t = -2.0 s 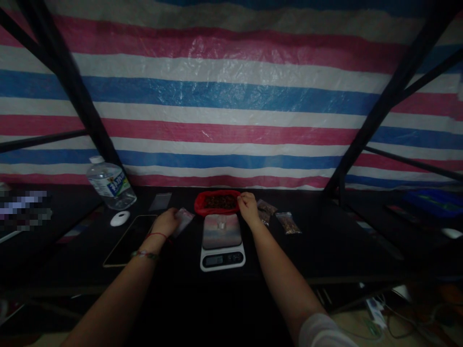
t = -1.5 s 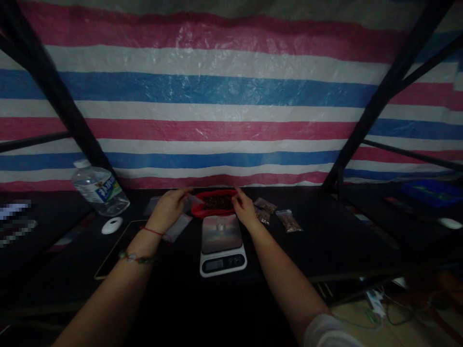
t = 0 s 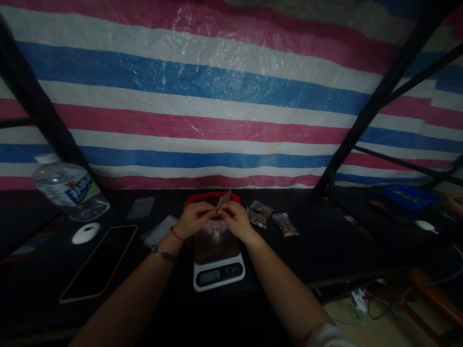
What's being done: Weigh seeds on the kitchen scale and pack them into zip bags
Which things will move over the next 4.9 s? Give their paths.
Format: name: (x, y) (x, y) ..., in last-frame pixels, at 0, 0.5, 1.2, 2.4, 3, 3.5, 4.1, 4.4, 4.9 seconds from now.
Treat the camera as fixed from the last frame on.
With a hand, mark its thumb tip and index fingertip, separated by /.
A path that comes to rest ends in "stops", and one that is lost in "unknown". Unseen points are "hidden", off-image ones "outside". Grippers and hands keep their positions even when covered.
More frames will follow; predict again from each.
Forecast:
small clear zip bag: (224, 200) (207, 199) (223, 202) (217, 196) (207, 202) (177, 203) (188, 207) (189, 206) (181, 207)
left hand: (216, 212)/(219, 213) (218, 213)/(219, 213) (212, 209)/(211, 213) (202, 199)/(200, 190) (212, 214)/(215, 194) (186, 204)/(182, 196) (196, 212)/(196, 198) (197, 209)/(196, 196) (189, 207)/(191, 198)
right hand: (218, 211)/(217, 215) (216, 212)/(214, 210) (222, 211)/(222, 218) (228, 203)/(220, 198) (223, 206)/(218, 201) (221, 204)/(212, 202) unknown

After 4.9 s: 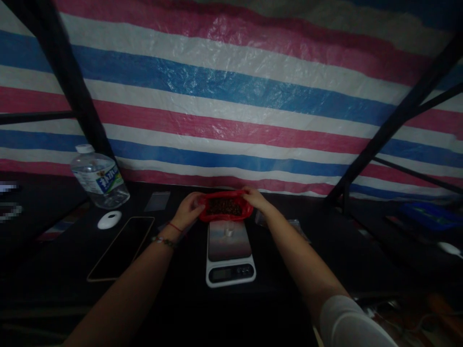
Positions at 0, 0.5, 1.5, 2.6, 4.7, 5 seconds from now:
small clear zip bag: (197, 203) (197, 204) (199, 204) (204, 211) hidden hidden
right hand: (241, 196)/(237, 195) (237, 198)/(234, 194) (216, 197)/(211, 199) (223, 208)/(218, 208) (225, 211)/(222, 207) (225, 208)/(224, 200)

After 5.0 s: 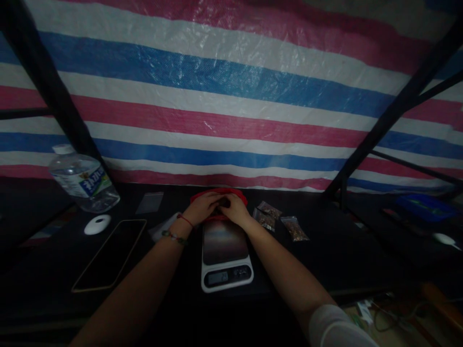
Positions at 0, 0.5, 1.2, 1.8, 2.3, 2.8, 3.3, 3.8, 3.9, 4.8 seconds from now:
left hand: (217, 204)/(225, 197) (218, 204)/(218, 188) (205, 202)/(211, 185) (205, 196)/(205, 186) (204, 198)/(205, 186) (213, 214)/(216, 193) (208, 208)/(205, 190) (209, 209)/(206, 193) (209, 209)/(207, 193) (209, 211)/(211, 195)
right hand: (221, 207)/(219, 199) (221, 208)/(218, 201) (224, 210)/(219, 200) (224, 200)/(217, 199) (222, 203)/(217, 193) (209, 207)/(205, 205) (222, 207)/(217, 206) (225, 204)/(218, 203) (226, 205)/(219, 203) (224, 220)/(220, 219)

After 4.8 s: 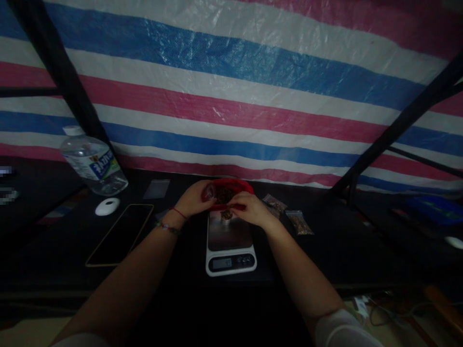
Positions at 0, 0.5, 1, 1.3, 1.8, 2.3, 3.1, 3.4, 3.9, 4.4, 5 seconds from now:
right hand: (230, 209)/(225, 209) (231, 212)/(226, 213) (244, 195)/(235, 188) (244, 199)/(233, 195) (225, 225)/(222, 214) (229, 218)/(227, 208) (240, 194)/(235, 193) (240, 195)/(234, 194) (238, 195)/(231, 194) (223, 199)/(218, 196) (231, 204)/(230, 202)

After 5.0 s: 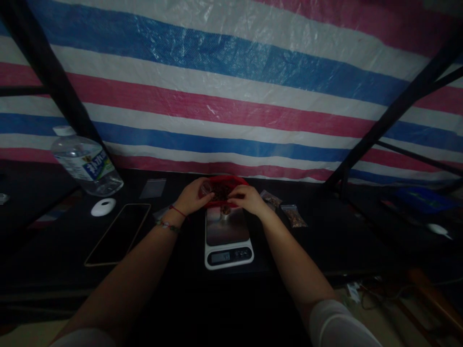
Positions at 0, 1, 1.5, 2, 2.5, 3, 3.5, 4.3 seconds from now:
right hand: (228, 200)/(227, 199) (234, 193)/(228, 192) (226, 192)/(223, 193) (231, 201)/(229, 197) (229, 208)/(228, 208) (229, 206)/(225, 206) (227, 209)/(225, 209) (217, 194)/(213, 194)

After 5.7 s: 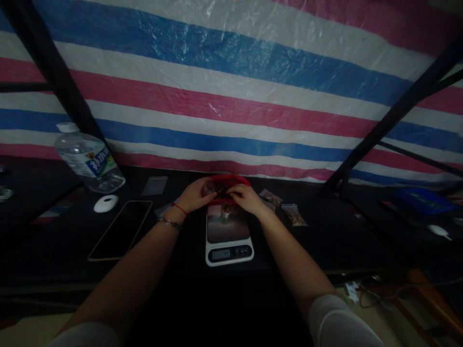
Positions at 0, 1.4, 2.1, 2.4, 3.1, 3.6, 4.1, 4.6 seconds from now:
right hand: (231, 194)/(225, 194) (227, 214)/(219, 203) (214, 205)/(214, 200) (215, 206)/(216, 201) (233, 231)/(226, 232) (232, 208)/(230, 208) (234, 210)/(230, 209) (244, 180)/(239, 178)

